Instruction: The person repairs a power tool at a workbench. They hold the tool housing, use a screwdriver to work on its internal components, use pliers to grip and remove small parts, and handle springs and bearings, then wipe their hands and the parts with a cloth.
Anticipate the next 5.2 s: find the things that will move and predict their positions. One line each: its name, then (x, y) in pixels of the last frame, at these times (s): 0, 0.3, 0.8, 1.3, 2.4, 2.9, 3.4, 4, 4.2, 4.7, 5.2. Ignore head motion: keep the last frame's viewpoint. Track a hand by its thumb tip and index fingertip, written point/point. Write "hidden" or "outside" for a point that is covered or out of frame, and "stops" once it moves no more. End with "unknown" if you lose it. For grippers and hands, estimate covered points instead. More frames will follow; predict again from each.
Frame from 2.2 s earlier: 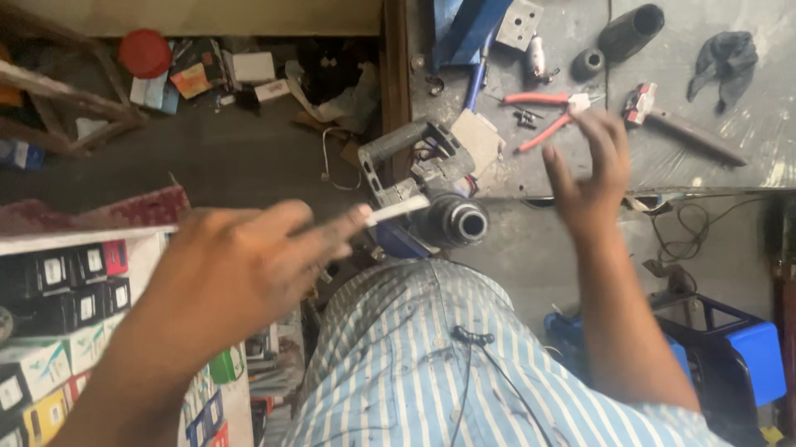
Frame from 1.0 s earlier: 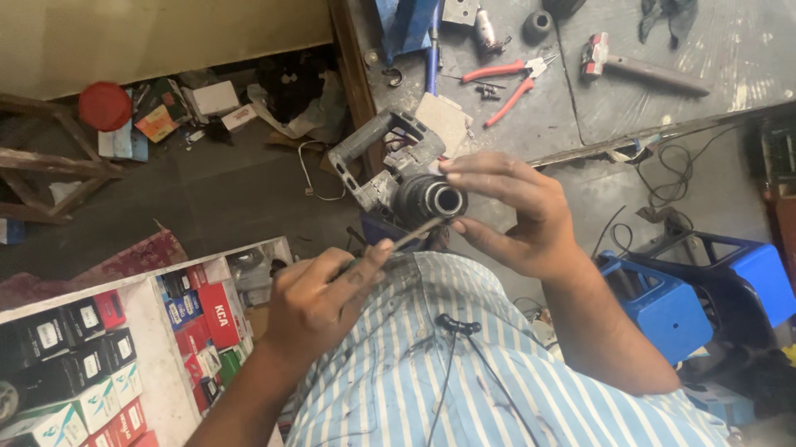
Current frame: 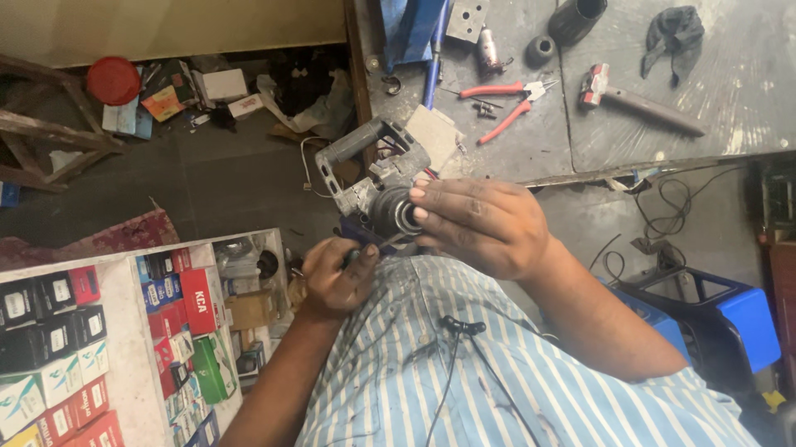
green-handled screwdriver: (363, 252) (360, 262) (349, 223) (301, 212) (300, 248) (357, 229) (378, 234) (373, 255) (371, 250) (390, 285) (407, 274)
silver metal washer: hidden hidden hidden hidden (405, 210) (412, 213) (537, 120) (512, 55) stops
small retaining ring: (408, 217) (410, 218) (410, 214) (548, 101) (533, 61) stops
left hand: (371, 250)/(379, 242) (352, 273)/(367, 256) (355, 234)/(350, 218) (311, 235)/(272, 194) (336, 259)/(316, 247) (391, 251)/(358, 220) (422, 245)/(372, 192) (421, 236)/(341, 227) (414, 239)/(334, 227) (407, 296)/(374, 276) (424, 299)/(408, 280)
right hand: (416, 243)/(416, 212) (414, 241)/(418, 214) (418, 217)/(428, 210) (538, 89)/(540, 93) (403, 240)/(399, 181) (445, 178)/(450, 167) (540, 107)/(537, 101) (487, 87)/(496, 63) (453, 160)/(448, 119) (422, 227)/(376, 176) (407, 230)/(368, 180)

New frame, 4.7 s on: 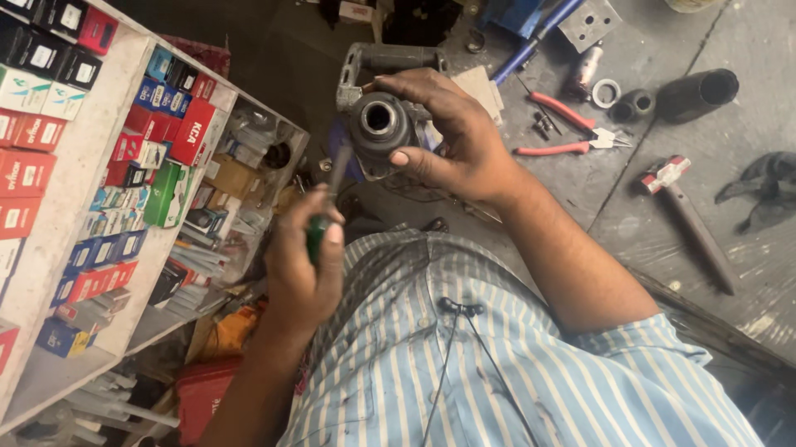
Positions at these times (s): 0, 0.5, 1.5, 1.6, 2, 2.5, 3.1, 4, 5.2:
green-handled screwdriver: (328, 201) (350, 201) (370, 184) (376, 172) (358, 182) (329, 191) (325, 150) (315, 148) (352, 103)
left hand: (336, 222)/(320, 183) (350, 237)/(344, 204) (370, 222)/(366, 184) (375, 229)/(372, 189) (375, 173)/(383, 158) (323, 203)/(339, 179) (338, 161)/(348, 150) (325, 158)/(335, 151) (366, 142)/(369, 120)
right hand: (391, 165)/(383, 86) (379, 161)/(375, 88) (389, 156)/(374, 85) (389, 155)/(376, 84) (386, 163)/(376, 83) (387, 170)/(389, 91) (370, 170)/(399, 93) (359, 176)/(378, 108) (379, 166)/(412, 134)

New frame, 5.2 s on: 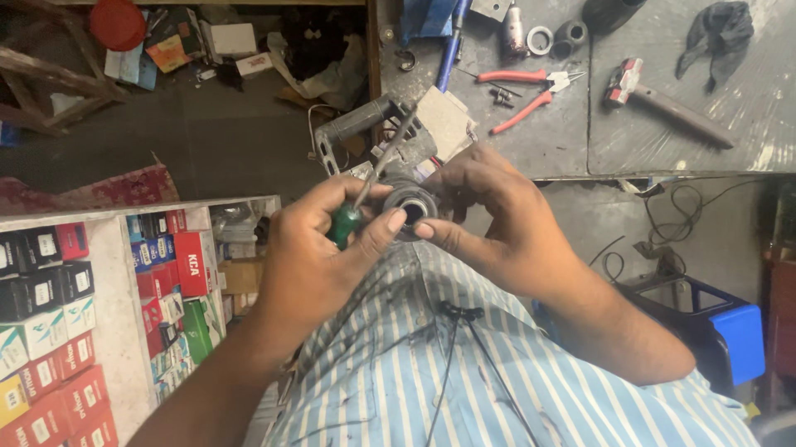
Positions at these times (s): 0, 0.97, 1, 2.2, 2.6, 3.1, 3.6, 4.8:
green-handled screwdriver: (363, 195) (313, 221) (314, 220) (366, 273) (302, 237) (402, 307) (561, 171) (684, 45)
dark grey cloth: (718, 40) (718, 40) (718, 40) (718, 40) (718, 40) (718, 40) (725, 44) (681, 137)
dark metal ring: (412, 211) (545, 55) (543, 47) (545, 38) stops
dark chuck collar sleeve: (408, 205) (408, 205) (408, 205) (428, 165) (580, 25) (538, 16) stops
left hand: (397, 222)/(382, 198) (339, 235)/(333, 220) (341, 232)/(335, 217) (430, 229)/(365, 210) (341, 228)/(319, 208) (431, 317)/(420, 274) (515, 131)/(590, 154) (635, 152)/(663, 133)
right hand: (417, 234)/(425, 190) (552, 48)/(570, 32) (554, 37)/(572, 20) (446, 179)/(434, 100) (541, 28)/outside (553, 26)/outside (718, 26)/(752, 10) (645, 150)/(649, 111)

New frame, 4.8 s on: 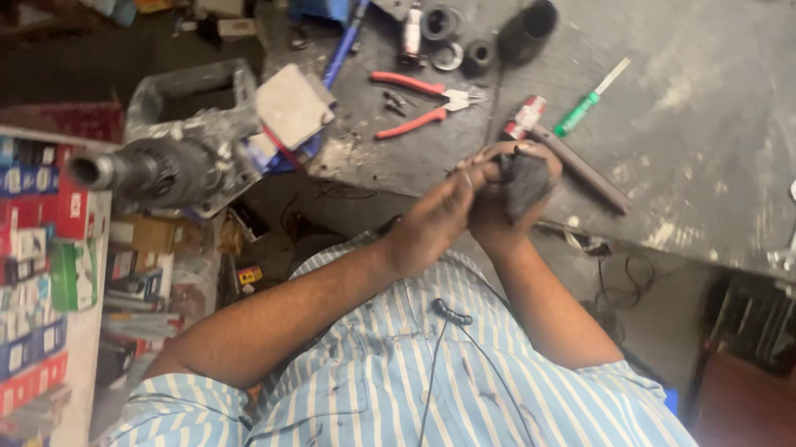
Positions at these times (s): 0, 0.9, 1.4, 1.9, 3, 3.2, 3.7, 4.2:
dark grey cloth: (525, 181) (249, 301) (41, 174) (121, 150) (125, 134) (128, 144) (119, 136) (81, 111)
left hand: (460, 182)/(510, 173) (253, 298)/(214, 281) (75, 188)/(85, 164) (122, 187)/(147, 152) (139, 162)/(145, 137) (145, 179)/(153, 152) (141, 170)/(150, 142) (119, 143)/(129, 123)
right hand: (489, 187)/(514, 150) (340, 342)/(277, 282) (168, 208)/(223, 162) (144, 193)/(216, 174) (146, 193)/(222, 165) (146, 192)/(226, 170) (145, 196)/(221, 173) (149, 196)/(215, 173)

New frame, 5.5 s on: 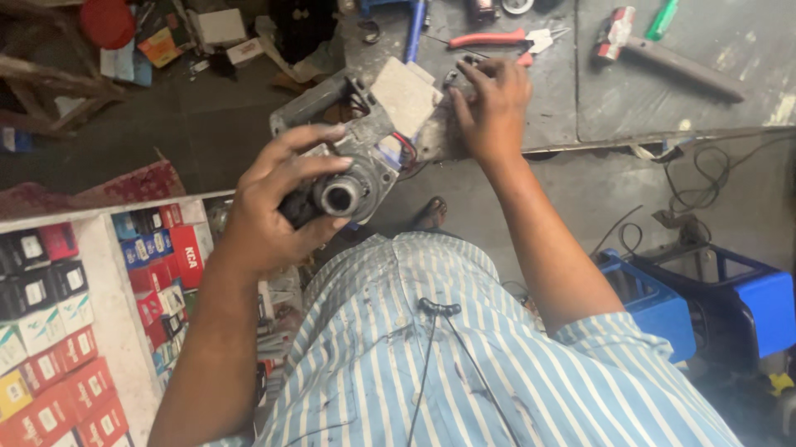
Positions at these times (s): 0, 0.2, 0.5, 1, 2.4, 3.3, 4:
dark grey cloth: (298, 206) (300, 197) (305, 188) (314, 187) (317, 181) (317, 180) (320, 172)
greasy coil spring with plate: (345, 194) (349, 192) (347, 192) (350, 192) (352, 188) (353, 189) (354, 180)
small metal locking pin: hidden hidden hidden hidden hidden (376, 208) (418, 186)
left hand: (353, 223)/(344, 165) (345, 223)/(350, 167) (340, 218)/(358, 169) (331, 220)/(355, 167) (342, 217)/(352, 163) (343, 219)/(351, 166) (343, 211)/(355, 160)
right hand: (453, 96)/(460, 70) (451, 125)/(463, 100) (363, 225)/(380, 187) (365, 220)/(386, 194) (372, 221)/(402, 190) (374, 216)/(395, 190) (410, 190)/(419, 175)

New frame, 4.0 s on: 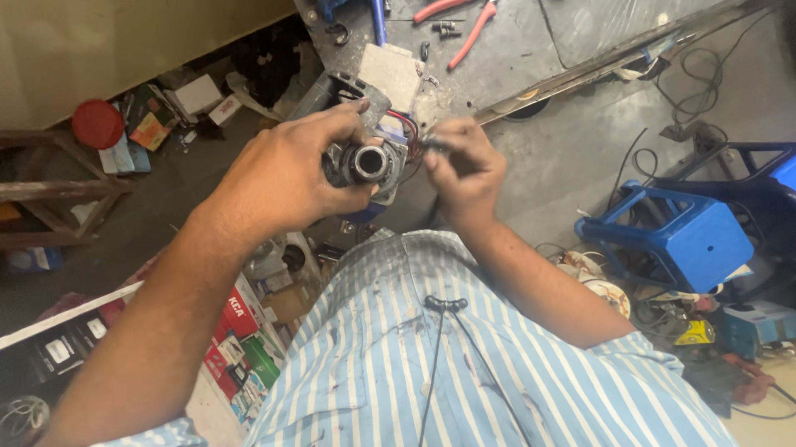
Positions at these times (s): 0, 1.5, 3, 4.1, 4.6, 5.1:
dark grey cloth: (333, 164) (258, 237) (324, 203) (299, 190) (303, 196) hidden
greasy coil spring with plate: (367, 161) (317, 197) (363, 163) (354, 166) (359, 166) (363, 169)
small metal locking pin: (429, 145) (445, 45) (440, 51) stops
left hand: (365, 194)/(362, 143) (299, 238)/(305, 148) (368, 224)/(335, 118) (335, 214)/(342, 116) (339, 221)/(336, 116) (362, 219)/(356, 110)
right hand: (422, 157)/(426, 140) (449, 58)/(449, 39) (377, 225)/(309, 96) (360, 224)/(350, 100) (371, 224)/(339, 101) (372, 226)/(341, 130)

